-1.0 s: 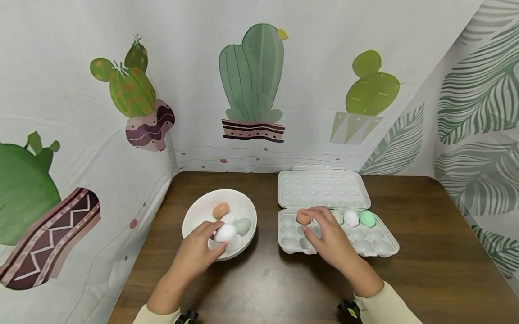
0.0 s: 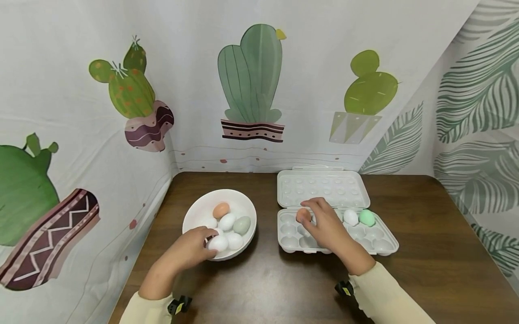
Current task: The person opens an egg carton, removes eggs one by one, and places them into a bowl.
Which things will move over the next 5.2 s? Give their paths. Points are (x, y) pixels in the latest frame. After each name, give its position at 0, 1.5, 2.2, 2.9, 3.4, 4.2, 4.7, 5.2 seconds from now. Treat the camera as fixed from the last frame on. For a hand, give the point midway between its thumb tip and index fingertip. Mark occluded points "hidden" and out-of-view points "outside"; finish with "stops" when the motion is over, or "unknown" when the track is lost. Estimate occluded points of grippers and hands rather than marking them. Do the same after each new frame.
brown egg: (302, 216) (302, 217) (302, 217) (304, 213) (304, 210) (293, 228) (286, 239) (281, 247)
left hand: (212, 246) (215, 250) (218, 242) (222, 228) (228, 227) (255, 234) (266, 242) (272, 248)
right hand: (295, 210) (294, 215) (296, 217) (296, 212) (297, 210) (286, 229) (280, 239) (274, 247)

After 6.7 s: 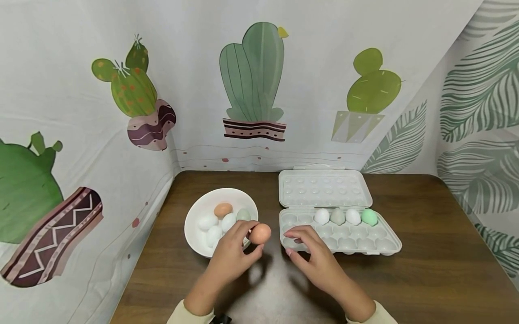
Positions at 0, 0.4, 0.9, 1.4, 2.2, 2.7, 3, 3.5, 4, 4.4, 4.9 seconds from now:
brown egg: (260, 234) (247, 226) (235, 222) (228, 222) (227, 227) stops
left hand: (255, 235) (242, 227) (230, 222) (222, 222) (220, 226) (220, 228) (219, 230) (219, 229) (220, 228) (220, 226) (221, 223)
right hand: (280, 241) (287, 237) (297, 230) (304, 228) (314, 214) (310, 212) (310, 211) (310, 213) stops

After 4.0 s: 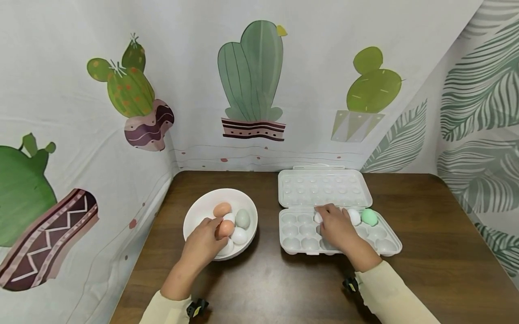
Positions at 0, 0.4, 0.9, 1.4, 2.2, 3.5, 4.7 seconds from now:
white egg: (319, 217) (319, 218) (320, 217) (319, 214) (309, 220) (285, 244) (273, 247)
left hand: (219, 229) (219, 227) (220, 224) (220, 221) (246, 230) (274, 245) (268, 247)
right hand: (313, 215) (314, 217) (313, 216) (312, 213) (302, 219) (280, 242) (281, 243)

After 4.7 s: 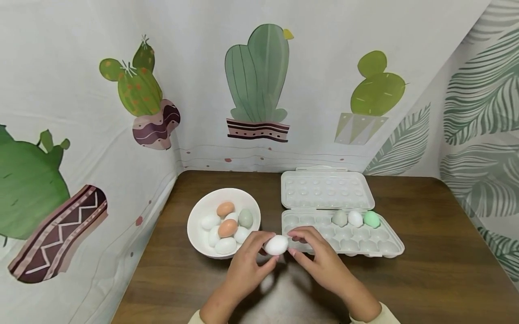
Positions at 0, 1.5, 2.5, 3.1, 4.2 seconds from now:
white egg: (277, 245) (234, 209) (229, 198) (234, 203) (238, 205)
left hand: (271, 246) (230, 209) (228, 197) (230, 200) (233, 202)
right hand: (284, 242) (317, 226) (332, 210) stops

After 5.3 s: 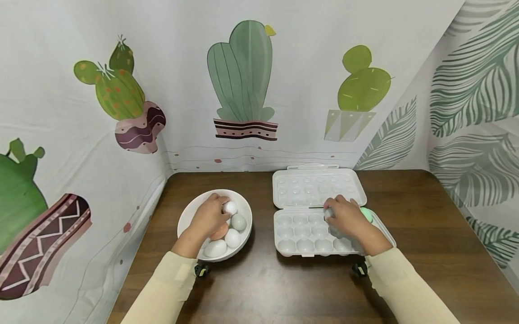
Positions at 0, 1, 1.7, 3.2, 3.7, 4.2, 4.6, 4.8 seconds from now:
grey-green egg: (329, 213) (331, 212) (329, 211) (310, 225) (298, 235) (291, 239) stops
left hand: (224, 206) (225, 204) (231, 207) (269, 231) (278, 239) (282, 242) stops
right hand: (319, 214) (321, 209) (321, 210) (303, 222) (292, 232) (286, 236) stops

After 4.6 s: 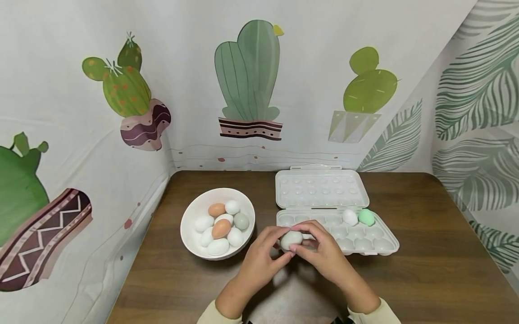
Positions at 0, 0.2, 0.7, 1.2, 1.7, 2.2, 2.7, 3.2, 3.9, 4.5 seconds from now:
grey-green egg: (291, 240) (291, 240) (288, 239) (269, 230) (251, 223) (237, 223) (229, 229) (226, 237) (224, 242) (226, 243)
left hand: (287, 240) (287, 240) (283, 239) (265, 230) (247, 224) (233, 224) (227, 229) (221, 236) (220, 241) (222, 242)
right hand: (286, 237) (286, 237) (286, 235) (300, 223) (313, 214) (325, 207) (335, 207) (337, 210) (340, 214) (339, 219)

